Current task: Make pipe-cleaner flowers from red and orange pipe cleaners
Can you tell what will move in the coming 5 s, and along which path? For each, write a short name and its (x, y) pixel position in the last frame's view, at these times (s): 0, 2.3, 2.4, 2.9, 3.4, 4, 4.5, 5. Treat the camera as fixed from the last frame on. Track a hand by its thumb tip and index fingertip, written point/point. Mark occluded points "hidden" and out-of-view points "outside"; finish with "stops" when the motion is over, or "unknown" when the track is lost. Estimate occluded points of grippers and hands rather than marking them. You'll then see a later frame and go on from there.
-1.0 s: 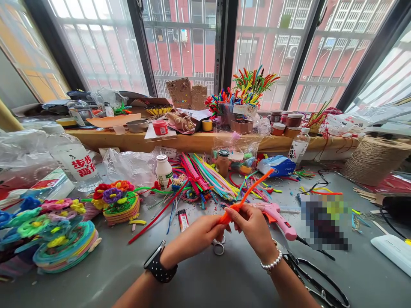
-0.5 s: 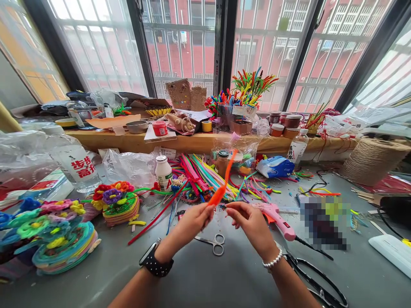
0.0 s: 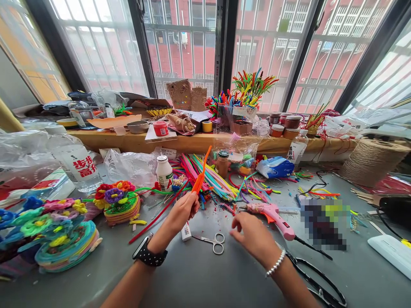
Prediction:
orange pipe-cleaner bundle: (201, 178) (202, 173) (199, 171) (199, 167) (214, 180) (218, 183) (217, 182) (218, 179)
large black-handled scissors: (291, 261) hidden (245, 236) (233, 224) (226, 228) (229, 232) (224, 234) (222, 236)
left hand: (198, 193)/(197, 208) (189, 189)/(189, 191) (188, 188)/(187, 190) (188, 186)/(185, 189) (200, 193)/(197, 198) (203, 193)/(202, 201) (198, 193)/(198, 206) (200, 194)/(198, 210)

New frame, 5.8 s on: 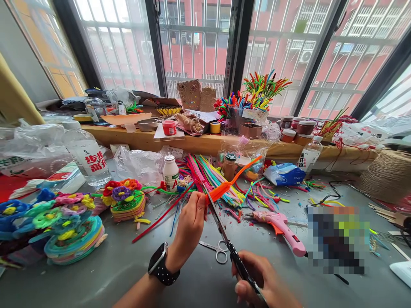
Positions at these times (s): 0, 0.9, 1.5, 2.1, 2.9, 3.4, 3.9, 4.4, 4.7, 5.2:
orange pipe-cleaner bundle: (226, 187) (227, 191) (234, 198) (230, 198) (227, 196) (229, 197) stops
large black-handled scissors: (231, 249) (230, 248) (233, 247) (227, 246) (225, 243) (224, 246) (226, 244) (228, 241) (226, 241) (225, 245)
left hand: (203, 198)/(206, 209) (204, 200)/(205, 210) (208, 204)/(209, 213) (207, 202)/(208, 214) (206, 200)/(207, 211) (207, 200)/(207, 211) stops
right hand: (235, 293)/(237, 281) (236, 303)/(231, 277) (248, 299)/(233, 272) (239, 288)/(235, 283) (235, 282)/(229, 277) (232, 287)/(229, 281) (238, 292)/(235, 286) (252, 272)/(229, 278) (246, 277)/(230, 280) (248, 289)/(233, 281)

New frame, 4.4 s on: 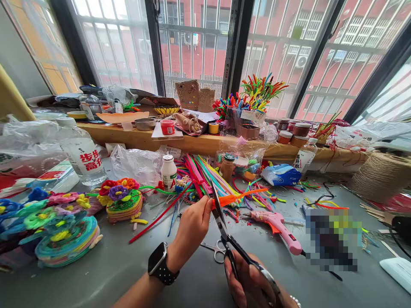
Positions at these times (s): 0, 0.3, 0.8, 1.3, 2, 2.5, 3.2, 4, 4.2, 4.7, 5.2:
orange pipe-cleaner bundle: (231, 198) (232, 201) (229, 199) (229, 200) (230, 201) (232, 202) (216, 214) (214, 216) (215, 216) (218, 204) (220, 214)
large black-handled scissors: (227, 240) (225, 241) (224, 245) (224, 246) (228, 246) (230, 246) (239, 243) (291, 268) (289, 272) (294, 278) (294, 278)
left hand: (210, 203)/(210, 214) (209, 201)/(209, 214) (208, 202)/(208, 214) (208, 202)/(208, 214) (212, 204)/(209, 216) (211, 203)/(210, 215) (197, 191)/(195, 204) (209, 215)/(202, 213) (204, 220)/(203, 222) (205, 204)/(208, 205) (224, 213)/(225, 216)
right hand: (251, 271)/(228, 278) (245, 275)/(229, 279) (247, 287)/(232, 280) (232, 283)/(231, 283) (237, 279)/(235, 282) (244, 281)/(235, 282) (242, 269)/(240, 274) (319, 299)/(298, 282) (324, 302)/(308, 291) (226, 214)/(224, 201) (219, 221)/(218, 230)

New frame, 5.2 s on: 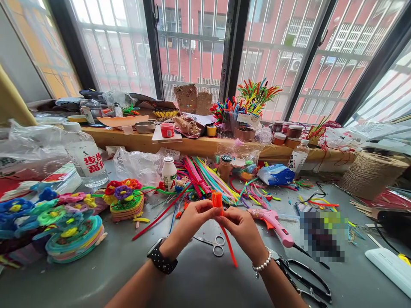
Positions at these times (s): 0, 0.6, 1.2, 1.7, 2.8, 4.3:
orange pipe-cleaner bundle: (218, 210) (221, 221) (223, 225) (215, 214) (219, 216) (219, 218)
left hand: (221, 209)/(223, 212) (227, 222)/(228, 225) (229, 228)/(230, 229) (219, 205)/(217, 208) (223, 210)/(221, 215) (222, 210)/(220, 214)
right hand: (217, 216)/(216, 225) (222, 213)/(225, 217) (221, 213)/(225, 222) (228, 208)/(232, 218) (220, 217)/(218, 224) (218, 219)/(221, 229)

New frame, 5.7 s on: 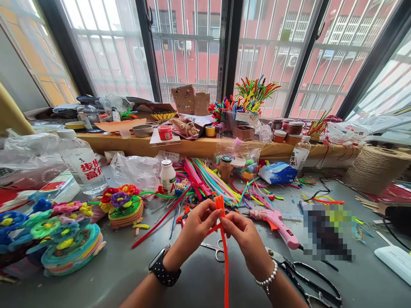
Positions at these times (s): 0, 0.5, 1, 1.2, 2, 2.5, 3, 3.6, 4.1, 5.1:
orange pipe-cleaner bundle: (222, 219) (217, 223) (225, 214) (225, 213) (232, 214) (229, 216) (222, 219) (223, 231) (221, 226) (216, 229)
left hand: (222, 212)/(219, 218) (222, 212)/(215, 223) (221, 206)/(218, 211) (219, 205)/(218, 211) (233, 226)/(232, 236) (222, 209)/(219, 216) (221, 211)/(222, 208) (228, 226)/(226, 232) (225, 221)/(222, 223) (220, 218)/(217, 222)
right hand: (221, 219)/(221, 230) (216, 225)/(218, 236) (227, 209)/(223, 215) (227, 209)/(223, 215) (234, 208)/(232, 215) (230, 211)/(226, 217) (222, 217)/(220, 225) (226, 217)/(224, 220) (231, 210)/(231, 213) (221, 229)/(219, 237)

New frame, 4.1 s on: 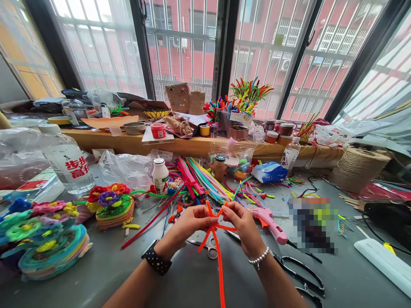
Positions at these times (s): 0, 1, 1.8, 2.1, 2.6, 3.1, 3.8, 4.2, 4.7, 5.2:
orange pipe-cleaner bundle: (213, 224) (209, 227) (212, 221) (214, 220) (222, 209) (221, 210) (217, 219) (211, 217) (206, 213) (213, 232)
left hand: (218, 219)/(214, 221) (213, 216)/(210, 220) (214, 212)/(206, 218) (214, 210)/(209, 216) (213, 212)/(214, 211) (210, 204)/(210, 211) (213, 213)/(213, 207) (212, 209)/(209, 213) (213, 213)/(211, 215) (218, 232)/(216, 234)
right hand: (224, 208)/(224, 211) (213, 227)/(211, 235) (211, 217)/(210, 225) (214, 213)/(212, 221) (224, 206)/(221, 212) (224, 207)/(221, 213) (216, 217)/(213, 222) (224, 209)/(223, 216) (221, 215)/(222, 220) (220, 218)/(218, 221)

